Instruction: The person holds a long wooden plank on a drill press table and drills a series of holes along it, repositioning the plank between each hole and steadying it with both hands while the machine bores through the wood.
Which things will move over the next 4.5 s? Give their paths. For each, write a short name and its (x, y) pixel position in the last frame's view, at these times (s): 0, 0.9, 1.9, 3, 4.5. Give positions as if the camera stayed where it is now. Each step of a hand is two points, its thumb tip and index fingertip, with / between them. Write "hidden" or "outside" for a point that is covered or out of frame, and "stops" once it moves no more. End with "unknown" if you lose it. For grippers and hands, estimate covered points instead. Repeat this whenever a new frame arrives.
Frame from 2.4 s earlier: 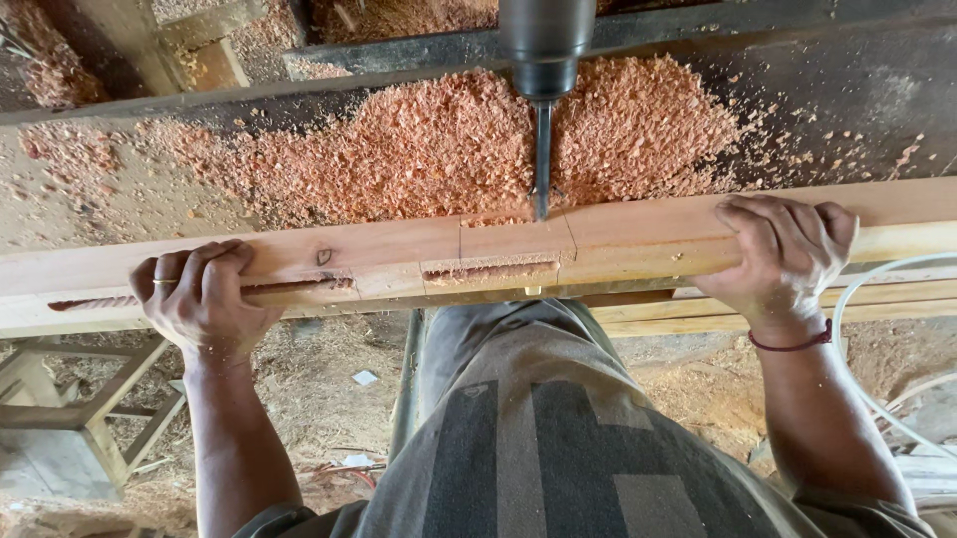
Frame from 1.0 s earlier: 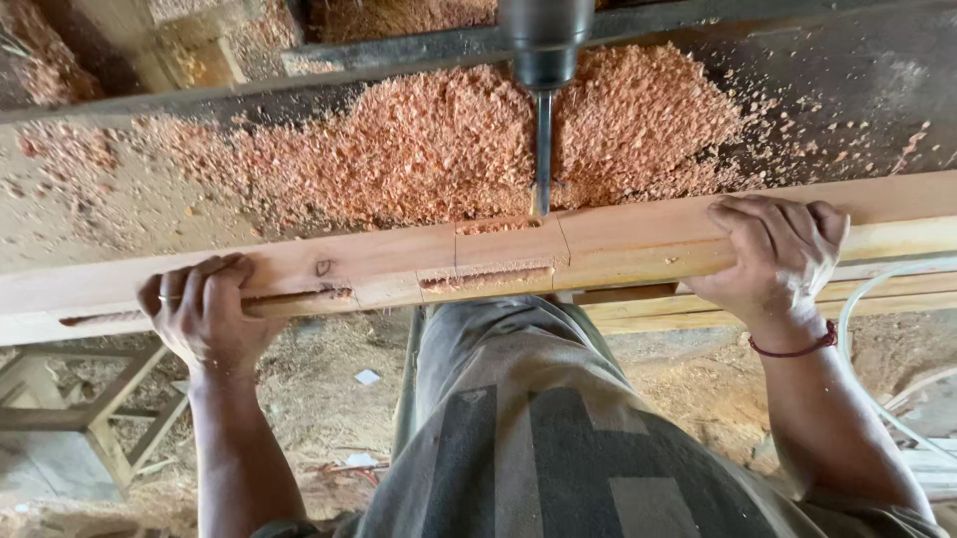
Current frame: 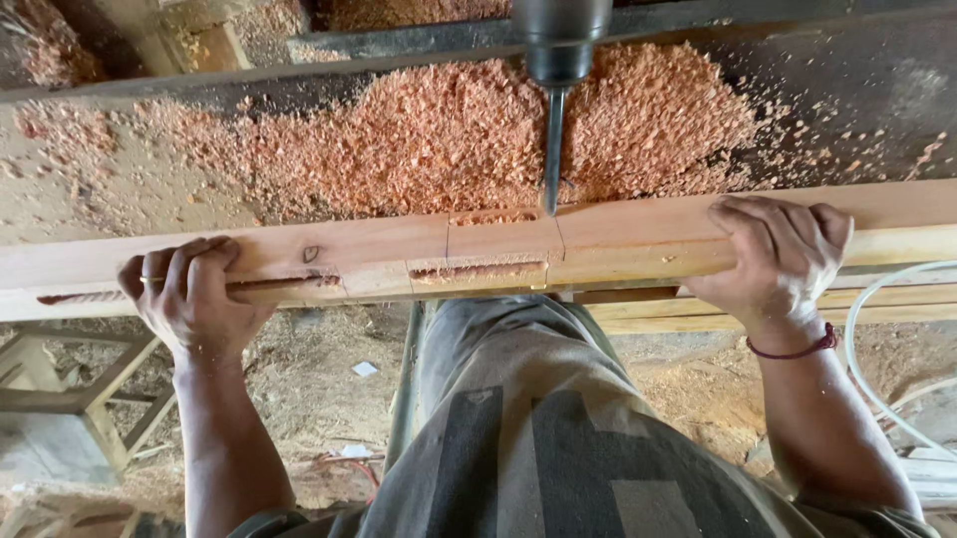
long wooden plank with slots: (501, 253) (502, 251) (499, 222) (504, 254) (504, 244)
left hand: (267, 259)/(230, 266) (243, 253)/(228, 263) (222, 228)/(206, 238) (272, 257)/(245, 262) (274, 252)/(241, 259)
right hand: (683, 243)/(723, 221) (738, 223)/(749, 220) (736, 205)/(758, 194) (718, 236)/(753, 227) (726, 220)/(759, 207)

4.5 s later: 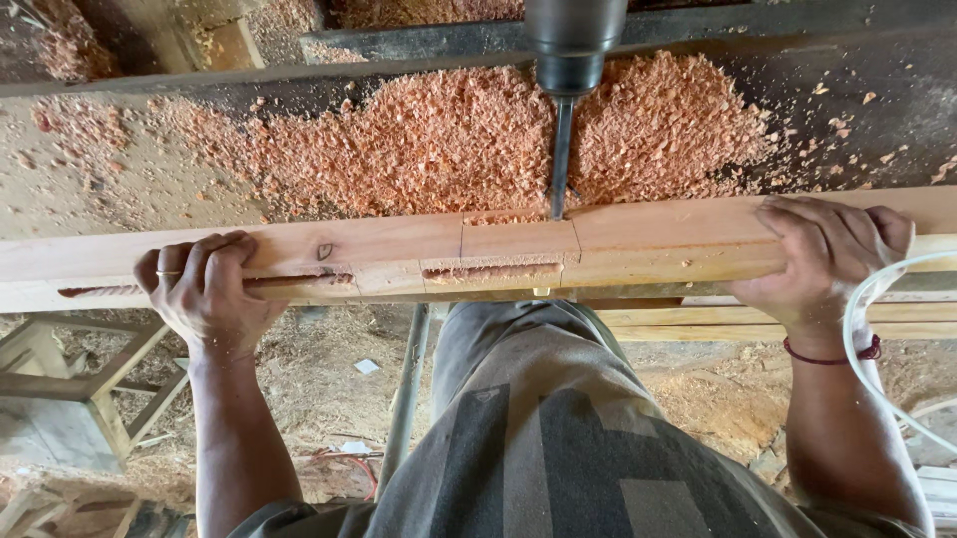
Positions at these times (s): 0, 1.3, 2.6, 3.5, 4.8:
long wooden plank with slots: (508, 253) (512, 227) (520, 222) (538, 231) (591, 240)
left hand: (280, 252)/(247, 259) (262, 229)/(233, 235) (292, 252)/(215, 206) outside (58, 247)/outside
right hand: (733, 236)/(768, 224) (757, 211)/(787, 200) (718, 229)/(794, 220) outside outside

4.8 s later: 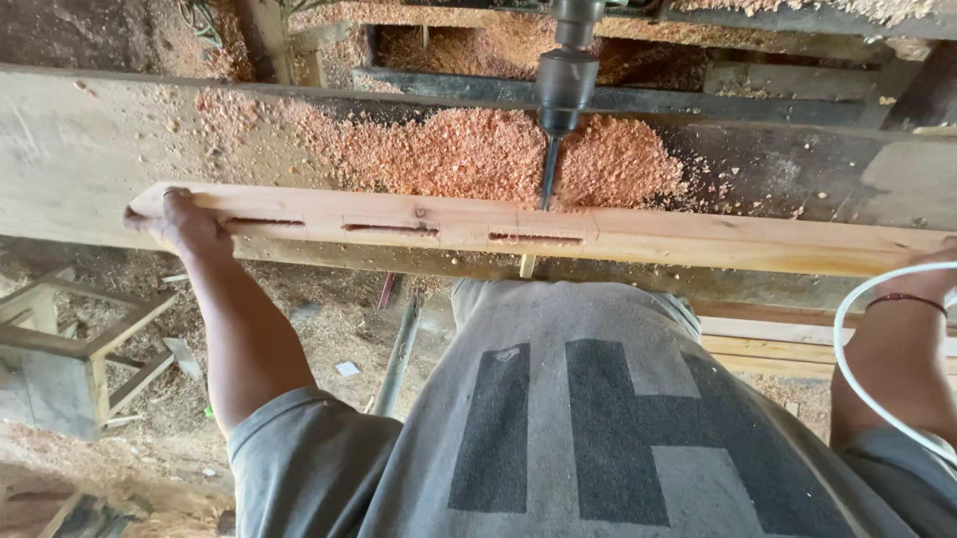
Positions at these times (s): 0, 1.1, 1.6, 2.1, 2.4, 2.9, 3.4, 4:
long wooden plank with slots: (561, 233) (547, 219) (534, 216) (532, 221) (531, 227) (531, 235) (524, 238) (525, 215)
left hand: (181, 199)/(131, 209) (210, 185)/(140, 201) (195, 174)/(131, 186) (193, 184)/(125, 199) (195, 204)/(128, 210) (201, 212)/(131, 218) (197, 211)/(127, 220) (178, 181)/(112, 194)
right hand: (937, 225)/(931, 232) outside/(954, 199) (955, 219)/(947, 215) (928, 234)/outside (928, 221)/(920, 234) (919, 238)/outside (906, 243)/outside (938, 214)/(945, 239)

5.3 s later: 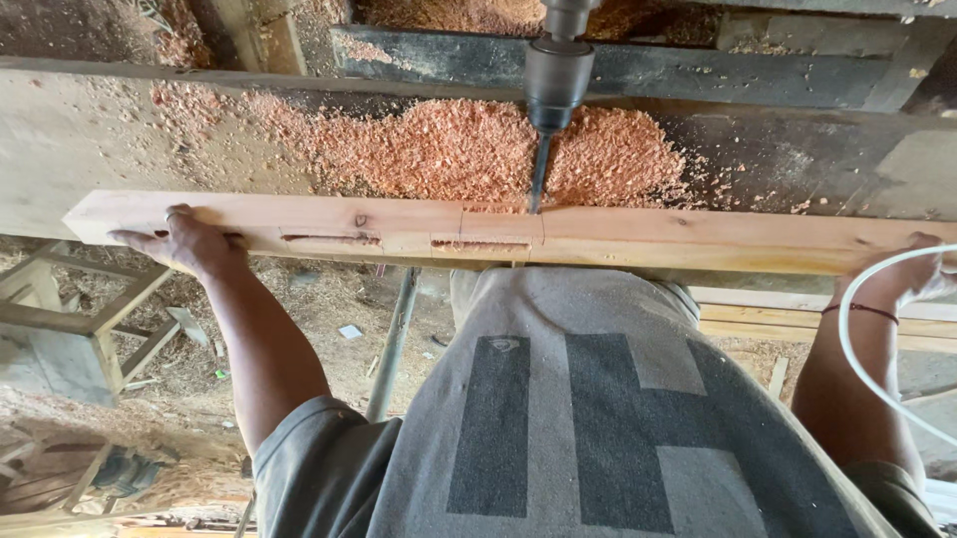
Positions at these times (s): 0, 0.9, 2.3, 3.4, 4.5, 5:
long wooden plank with slots: (514, 236) (515, 226) (571, 222) (520, 217) (585, 223) (516, 216)
left hand: (175, 214)/(106, 229) (162, 195)/(94, 208) (219, 186)/(141, 202) (149, 182)/(82, 202) (224, 183)/(150, 195) (134, 158)/(56, 176)
right hand: (933, 227)/(948, 243) (918, 237)/outside outside outside outside outside/(953, 230)

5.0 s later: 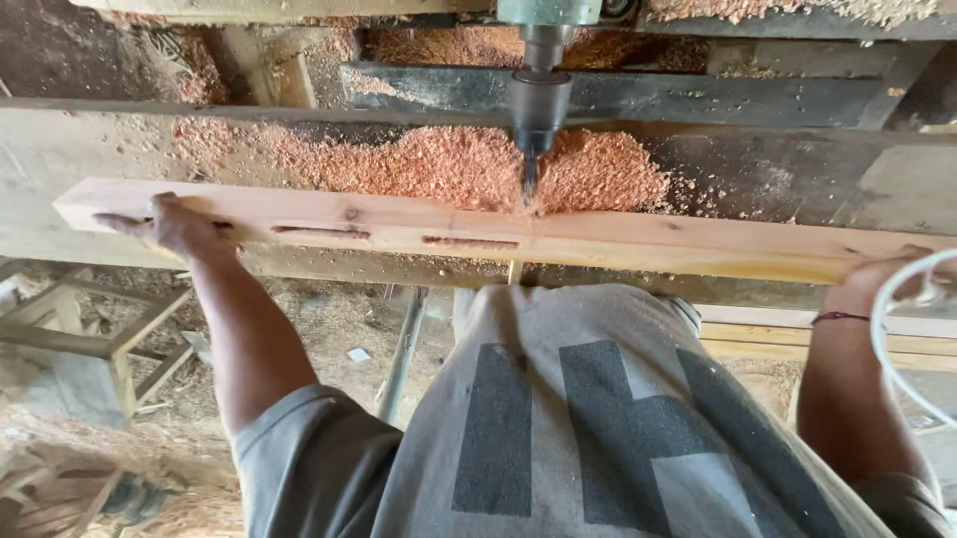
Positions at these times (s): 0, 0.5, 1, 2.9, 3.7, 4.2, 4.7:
long wooden plank with slots: (505, 236) (502, 236) (567, 240) (481, 308) (469, 285) (480, 275) (441, 259)
left hand: (151, 189)/(80, 206) (147, 192)/(71, 201) (235, 205)/(163, 217) (285, 305)/(211, 334) (355, 283)/(308, 241) (351, 282)/(331, 237) (368, 251)/(349, 213)
right hand: (955, 241)/(938, 242) outside/(936, 257) outside (799, 201)/(862, 199) (720, 342)/(785, 325) (691, 330)/(726, 299) (679, 288)/(708, 284)

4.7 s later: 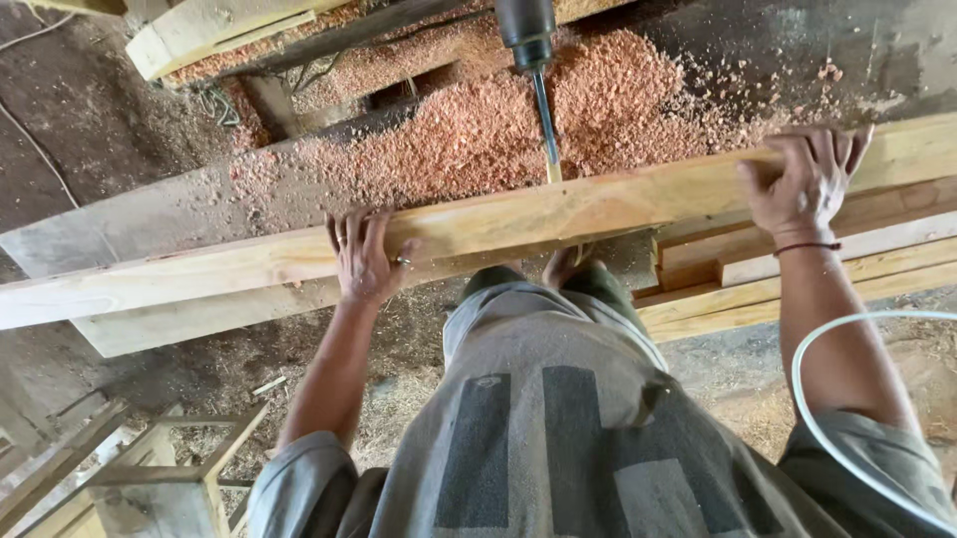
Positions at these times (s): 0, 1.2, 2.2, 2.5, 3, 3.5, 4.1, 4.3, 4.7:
long wooden plank with slots: (486, 221) (504, 211) (503, 198) (505, 200) (503, 198) (503, 187) (500, 195) (503, 217) (503, 211)
left hand: (414, 237)/(389, 208) (418, 214)/(399, 207) (419, 212)/(398, 206) (417, 211)/(397, 207) (416, 210)/(396, 203) (412, 200)/(392, 194) (440, 239)/(394, 199) (445, 252)/(397, 213) (435, 241)/(391, 212)
right hand: (741, 163)/(771, 154) (805, 161)/(817, 148) (726, 146)/(739, 130) (730, 149)/(739, 138) (732, 147)/(742, 131) (733, 124)/(741, 119) (726, 133)/(737, 128) (721, 165)/(732, 159) (716, 158)/(730, 152)

